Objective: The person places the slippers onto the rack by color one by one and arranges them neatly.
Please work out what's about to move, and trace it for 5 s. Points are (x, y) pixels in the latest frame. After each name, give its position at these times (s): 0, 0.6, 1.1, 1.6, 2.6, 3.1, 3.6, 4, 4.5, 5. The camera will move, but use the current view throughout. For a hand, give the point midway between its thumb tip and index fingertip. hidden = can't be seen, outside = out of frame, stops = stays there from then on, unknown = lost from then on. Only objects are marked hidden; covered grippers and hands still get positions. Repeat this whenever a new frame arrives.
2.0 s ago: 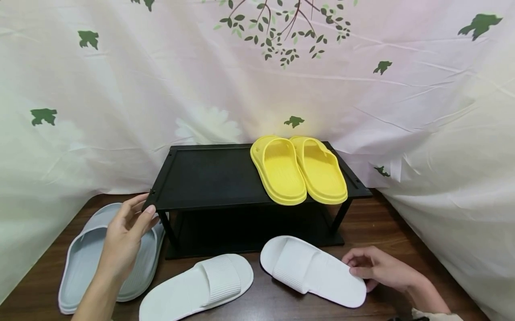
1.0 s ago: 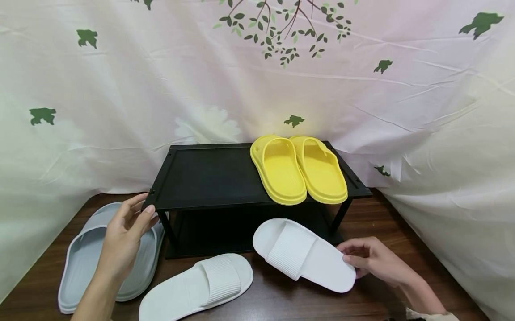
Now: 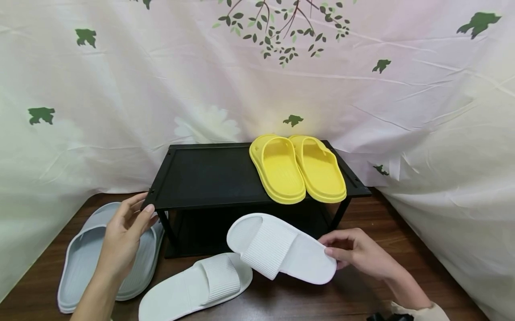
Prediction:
white slipper: (282, 249) (268, 237) (257, 226) (244, 215) (239, 188) (240, 184) (238, 183) (237, 181) stops
right hand: (326, 252) (315, 245) (304, 240) (289, 233) (269, 216) (265, 214) (267, 207) (267, 204) stops

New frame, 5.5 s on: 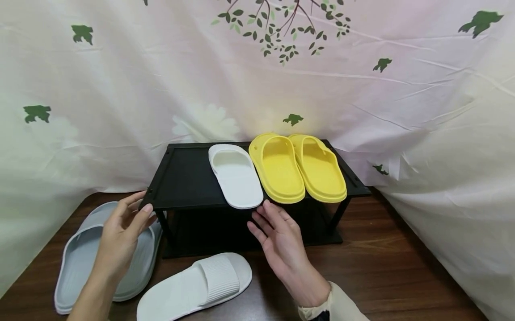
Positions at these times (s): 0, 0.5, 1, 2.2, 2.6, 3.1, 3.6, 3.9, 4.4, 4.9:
white slipper: (195, 287) (195, 287) (195, 287) (195, 287) (195, 287) (195, 287) (195, 287) (203, 286) (204, 281) (203, 279)
left hand: (150, 200) (143, 201) (139, 208) (151, 238) (153, 252) (159, 265) (168, 282) (166, 286) (163, 282) (163, 277)
right hand: (269, 206) (270, 213) (336, 178) (358, 168) (355, 175) stops

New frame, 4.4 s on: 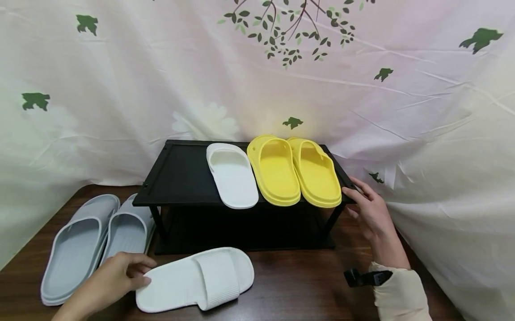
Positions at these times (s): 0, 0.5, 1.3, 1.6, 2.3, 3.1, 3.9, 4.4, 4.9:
white slipper: (196, 280) (195, 278) (194, 274) (194, 267) (196, 251) (188, 242) (179, 226) (175, 217) (171, 204)
left hand: (154, 279) (154, 275) (152, 274) (151, 270) (148, 256) (135, 249) (122, 242) (120, 237) (116, 231)
right hand: (352, 181) (354, 182) (361, 188) stops

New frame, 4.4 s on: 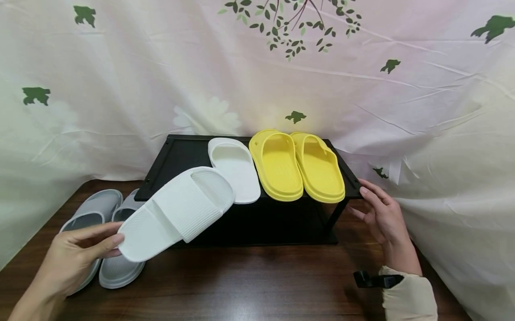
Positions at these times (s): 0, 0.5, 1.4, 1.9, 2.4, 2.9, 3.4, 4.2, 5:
white slipper: (176, 213) (173, 200) (168, 179) (168, 174) (171, 171) stops
left hand: (122, 232) (118, 227) (121, 214) (128, 208) (137, 200) (141, 200) stops

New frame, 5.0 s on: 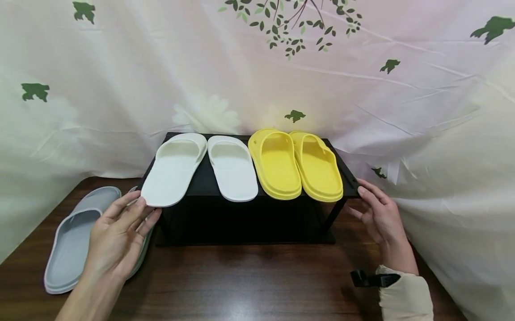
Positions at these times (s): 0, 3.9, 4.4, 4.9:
gray slipper: (79, 238) hidden (74, 214) (83, 204)

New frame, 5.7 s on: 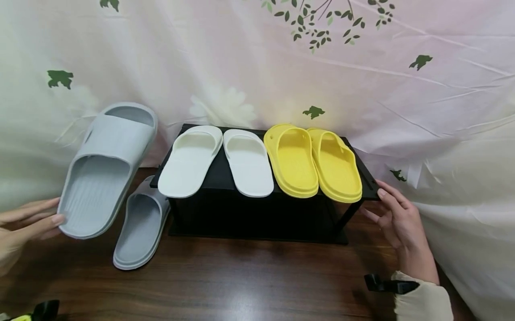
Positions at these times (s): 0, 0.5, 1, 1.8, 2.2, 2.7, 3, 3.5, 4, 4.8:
gray slipper: (107, 170) (113, 167) (129, 170) (159, 180) (174, 185) (189, 194) (197, 202) (203, 209) (209, 214) (223, 234)
left hand: (58, 208) (60, 208) (74, 211) (99, 221) (111, 223) (125, 227) (133, 229) (141, 232) (145, 235) (162, 246)

